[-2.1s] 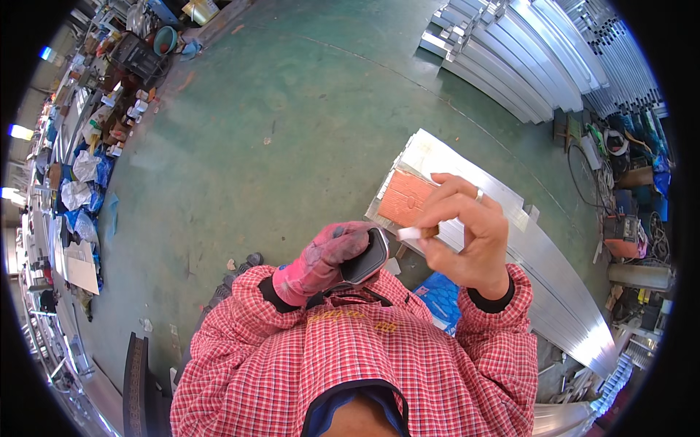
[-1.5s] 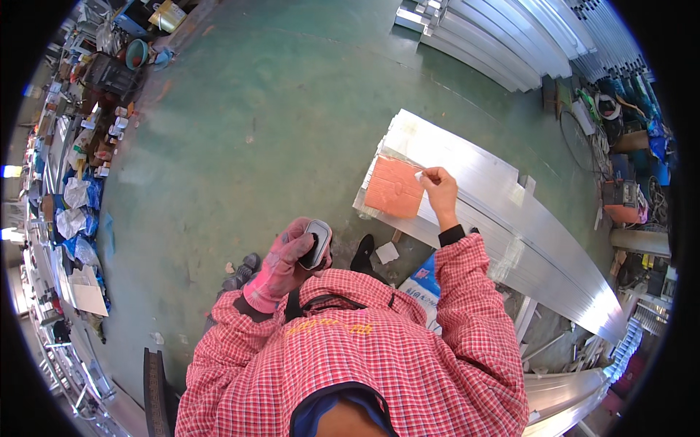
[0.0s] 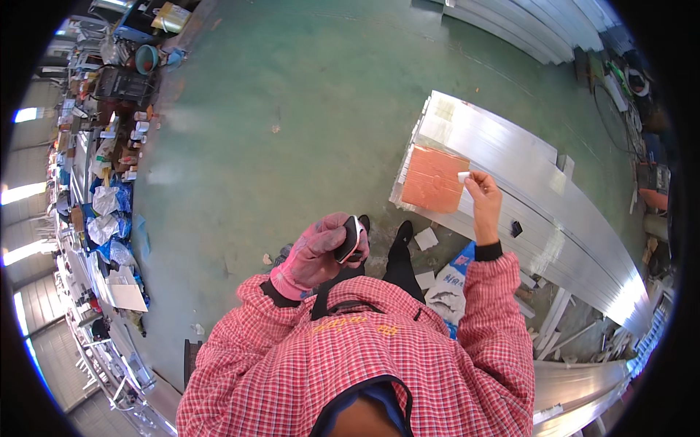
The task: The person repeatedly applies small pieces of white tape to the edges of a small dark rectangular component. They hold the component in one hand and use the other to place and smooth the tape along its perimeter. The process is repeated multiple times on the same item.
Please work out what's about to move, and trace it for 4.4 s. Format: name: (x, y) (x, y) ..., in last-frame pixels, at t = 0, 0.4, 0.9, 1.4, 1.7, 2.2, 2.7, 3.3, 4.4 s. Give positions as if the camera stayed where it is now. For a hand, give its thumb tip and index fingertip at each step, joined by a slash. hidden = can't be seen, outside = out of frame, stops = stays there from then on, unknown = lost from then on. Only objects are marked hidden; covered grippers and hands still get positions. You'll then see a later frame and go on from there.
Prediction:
small black rectangular component: (352, 239) (346, 261) (360, 279) (368, 283) (371, 286) (374, 286) (376, 261) (373, 265) (366, 263)
white-tipped applicator with brown handle: (466, 176) (409, 258) (393, 294) (406, 301) (411, 305) (409, 310) (433, 268) (420, 277) (408, 285)
left hand: (338, 229)/(353, 238) (332, 250)/(359, 260) (348, 266)/(374, 271) (360, 273)/(383, 270) (361, 276)/(386, 267) (366, 275)/(389, 264) (360, 254)/(374, 241) (354, 259)/(368, 241) (345, 260)/(361, 250)
right hand: (467, 179)/(468, 174) (416, 259)/(416, 257) (406, 290)/(399, 298) (418, 296)/(415, 304) (425, 300)/(421, 310) (424, 301)/(418, 313) (441, 272)/(440, 273) (428, 275)/(426, 280) (417, 284)/(414, 288)

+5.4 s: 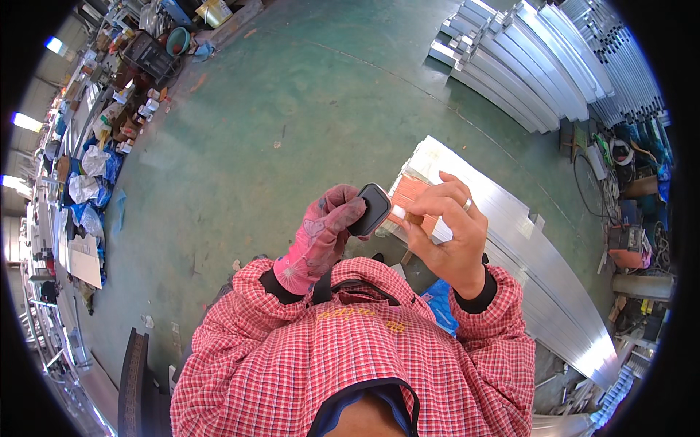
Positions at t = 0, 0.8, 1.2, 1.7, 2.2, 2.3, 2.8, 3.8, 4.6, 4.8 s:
small black rectangular component: (371, 210) (370, 207) (370, 204) (371, 199) (372, 195) (371, 194) (359, 222) (348, 237) (329, 224) (328, 226)
white-tipped applicator with brown handle: (407, 215) (402, 223) (399, 215) (401, 210) (394, 219) (391, 225) (416, 209) (383, 224) (393, 206) (386, 206)
left hand: (355, 201)/(366, 200) (354, 200)/(365, 196) (353, 196)/(364, 193) (356, 193)/(364, 190) (356, 189)/(363, 187) (355, 189)/(363, 187) (346, 223)/(357, 213) (335, 223)/(356, 232) (325, 199)/(330, 229) (323, 203)/(329, 235)
right hand: (410, 221)/(414, 215) (404, 227)/(409, 221) (403, 221)/(407, 214) (404, 216)/(409, 209) (397, 223)/(401, 217) (397, 228)/(400, 221) (419, 218)/(421, 200) (388, 228)/(388, 218) (398, 209)/(400, 196) (392, 212)/(393, 200)

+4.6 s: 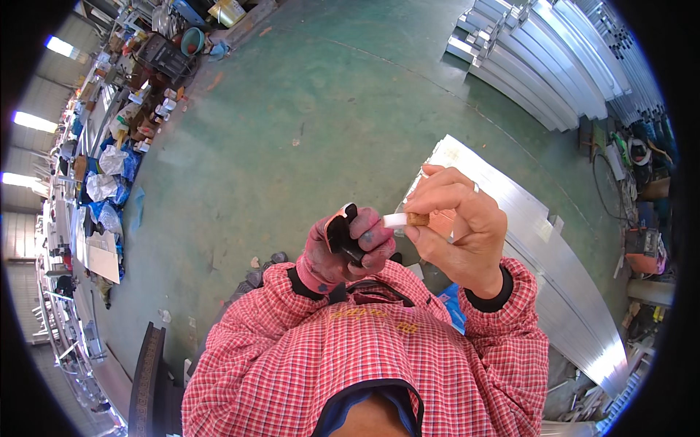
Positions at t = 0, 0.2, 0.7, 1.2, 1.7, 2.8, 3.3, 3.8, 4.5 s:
small black rectangular component: (342, 233) (342, 235) (356, 251) (356, 236) (359, 233) (378, 225) (364, 247) stops
white-tipped applicator with brown handle: (406, 220) (398, 220) (390, 224) (465, 198) (441, 220) (466, 198) (398, 241) (389, 242) (400, 232)
left hand: (339, 207)/(344, 238) (336, 212)/(343, 243) (341, 234)/(360, 250) (349, 225)/(351, 238) (350, 226)/(356, 232) (367, 216)/(379, 229) (349, 241)/(365, 249) (344, 246)/(365, 244) (349, 244)/(369, 243)
right hand: (411, 222)/(412, 211) (405, 225)/(405, 215) (398, 228)/(395, 218) (466, 199)/(468, 196) (440, 221)/(443, 218) (465, 205)/(469, 192) (406, 243)/(398, 232) (400, 242)/(387, 232) (406, 240)/(397, 226)

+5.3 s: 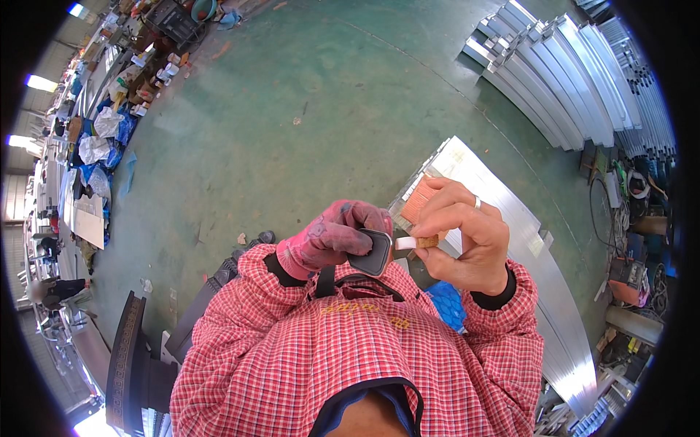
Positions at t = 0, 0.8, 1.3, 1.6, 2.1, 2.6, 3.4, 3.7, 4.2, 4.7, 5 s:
small black rectangular component: (372, 253) (372, 260) (374, 267) (375, 268) (375, 270) (377, 271) (357, 255) (371, 245) (382, 234) (396, 225) (404, 225)
white-tipped applicator with brown handle: (416, 243) (411, 241) (414, 242) (414, 241) (411, 240) (413, 241) (451, 218) (437, 221) (436, 223) (478, 204) (449, 231)
left hand: (359, 248)/(376, 247) (360, 257)/(373, 255) (363, 263)/(369, 259) (365, 264)/(367, 259) (364, 265)/(364, 259) (366, 266)/(364, 259) (351, 249)/(360, 246) (367, 244)/(371, 242) (379, 231)/(379, 233) (387, 233)/(399, 219) (388, 229)/(402, 215)
right hand: (421, 246)/(416, 235) (421, 245)/(413, 235) (421, 246)/(414, 237) (420, 247)/(414, 236) (421, 243)/(414, 236) (419, 244)/(414, 236) (450, 217)/(454, 215) (436, 220)/(440, 219) (436, 224)/(439, 220) (478, 211)/(483, 201) (450, 235)/(456, 222)

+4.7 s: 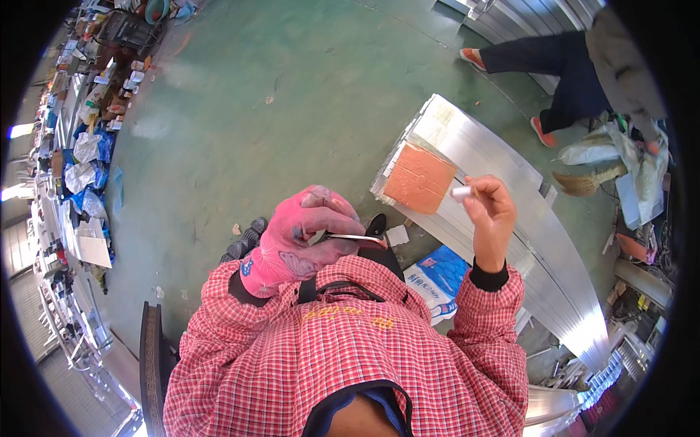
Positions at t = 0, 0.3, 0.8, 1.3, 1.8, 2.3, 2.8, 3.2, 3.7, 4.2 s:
small black rectangular component: (355, 240) (360, 246) (347, 251) (342, 256) (338, 256) (336, 257) (334, 262) (332, 262) (316, 255) (318, 264)
white-tipped applicator with brown handle: (463, 191) (412, 256) (390, 258) (388, 262) (387, 268) (387, 271) (383, 276) (373, 280) (391, 274) (350, 274)
left hand: (348, 249)/(357, 234) (344, 248)/(353, 239) (327, 250)/(338, 243) (322, 252)/(330, 248) (322, 259)/(326, 249) (320, 262)/(322, 253) (320, 267)/(320, 258) (320, 268)/(319, 261) (306, 267)/(317, 241) (305, 274)/(323, 246)
right hand: (462, 200)/(469, 188) (416, 257)/(418, 250) (393, 260)/(393, 256) (391, 265)/(392, 260) (389, 270)/(390, 266) (389, 269)/(389, 269) (385, 278)/(385, 276) (380, 281)/(379, 279) (395, 274)/(397, 272) (358, 276)/(359, 277)

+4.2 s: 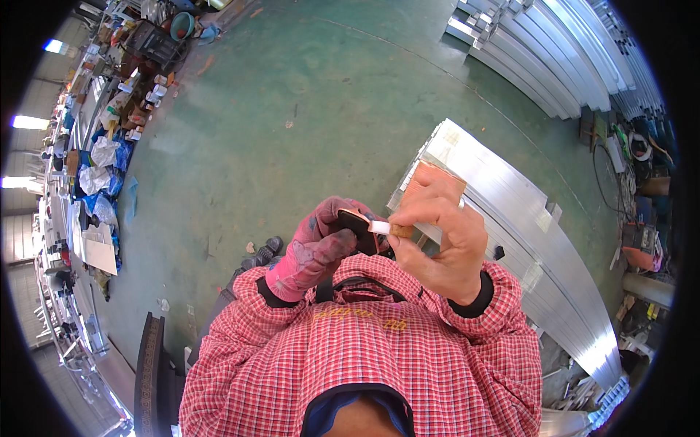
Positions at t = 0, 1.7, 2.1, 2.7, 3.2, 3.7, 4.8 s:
small black rectangular component: (357, 231) (333, 204) (345, 203) (357, 207) (355, 220) (364, 222) (357, 235)
white-tipped applicator with brown handle: (389, 228) (439, 207) (435, 207) (455, 180) (406, 234) (419, 237) (411, 255)
left hand: (346, 237)/(361, 216) (315, 210)/(326, 196) (327, 208)/(336, 194) (348, 222)/(345, 206) (355, 240)/(346, 219) (366, 241)/(353, 218) (357, 249)/(344, 232)
right hand: (394, 235)/(399, 226) (437, 208)/(441, 207) (435, 208)/(437, 206) (454, 188)/(458, 183) (409, 242)/(418, 227) (419, 244)/(429, 229) (416, 261)/(424, 247)

